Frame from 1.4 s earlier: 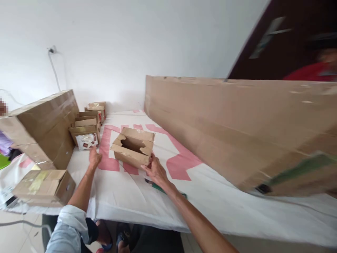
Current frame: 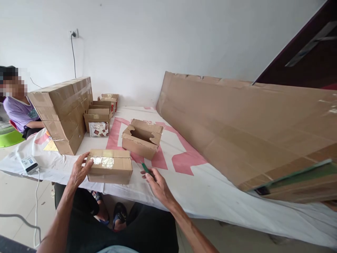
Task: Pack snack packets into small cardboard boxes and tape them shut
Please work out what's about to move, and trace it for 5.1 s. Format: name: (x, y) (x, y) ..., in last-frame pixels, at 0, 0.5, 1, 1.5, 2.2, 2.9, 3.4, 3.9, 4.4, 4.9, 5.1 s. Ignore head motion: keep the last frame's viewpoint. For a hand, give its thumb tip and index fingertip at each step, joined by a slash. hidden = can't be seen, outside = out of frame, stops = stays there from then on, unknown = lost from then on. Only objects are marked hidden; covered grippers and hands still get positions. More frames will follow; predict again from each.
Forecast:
small cardboard box with yellowish tape: (110, 166) (112, 167) (114, 168) (114, 169) (114, 171) (114, 171) (114, 169) stops
green utility knife: (148, 171) (138, 166) (139, 165) (133, 155) (105, 156) (100, 156) (114, 155) (148, 151) (159, 179) (167, 187) (167, 187)
left hand: (92, 159)/(90, 153) (90, 161)/(92, 156) (90, 163)/(92, 159) (92, 163)/(92, 160) (94, 167)/(94, 161) (94, 166)/(93, 157) (94, 164)/(97, 157) (94, 161)/(94, 156) (93, 166)/(93, 168) (90, 157)/(96, 159) (96, 164)/(98, 156)
right hand: (146, 173)/(143, 171) (137, 168)/(134, 166) (138, 168)/(136, 167) (139, 158)/(136, 161) (109, 154)/(110, 159) (105, 153)/(109, 157) (118, 152)/(125, 156) (154, 152)/(150, 154) (160, 180)/(160, 177) (138, 161)/(133, 168) (140, 166)/(131, 174)

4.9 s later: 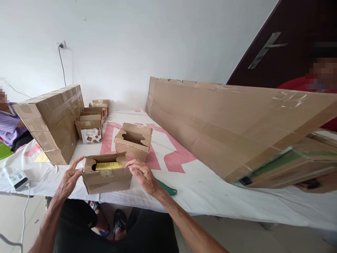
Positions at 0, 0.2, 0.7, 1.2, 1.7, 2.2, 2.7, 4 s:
yellow snack box: (108, 167) (108, 167) (108, 167) (108, 167) (108, 167) (107, 175) (108, 171) (104, 154)
left hand: (83, 167)/(89, 168) (90, 174)/(92, 164) (95, 185)/(92, 155) (95, 187)/(91, 156) (98, 192)/(91, 158) (98, 193)/(90, 158) (96, 189)/(91, 157) (93, 163)/(94, 151)
right hand: (130, 167)/(127, 173) (132, 171)/(126, 180) (121, 187)/(119, 165) (118, 174)/(114, 165) (130, 161)/(124, 164) (123, 167)/(125, 171) (121, 172)/(121, 169) (112, 144)/(111, 139)

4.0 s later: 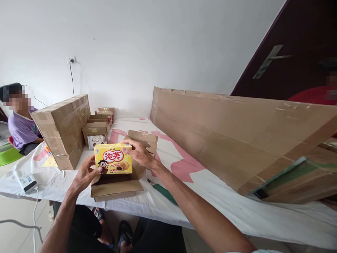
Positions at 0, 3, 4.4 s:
yellow snack box: (113, 159) (105, 144) (70, 116)
left hand: (102, 167)/(102, 156) (100, 152)/(98, 145) (73, 129)/(58, 122)
right hand: (120, 149)/(118, 145) (112, 145)/(111, 144) (126, 150)/(123, 145)

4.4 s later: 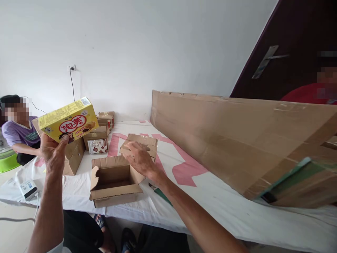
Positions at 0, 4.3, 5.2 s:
open empty cardboard box: (141, 148) (96, 145) (96, 145)
right hand: (125, 154)/(122, 149) (168, 198)/(166, 193) (168, 197)/(167, 195)

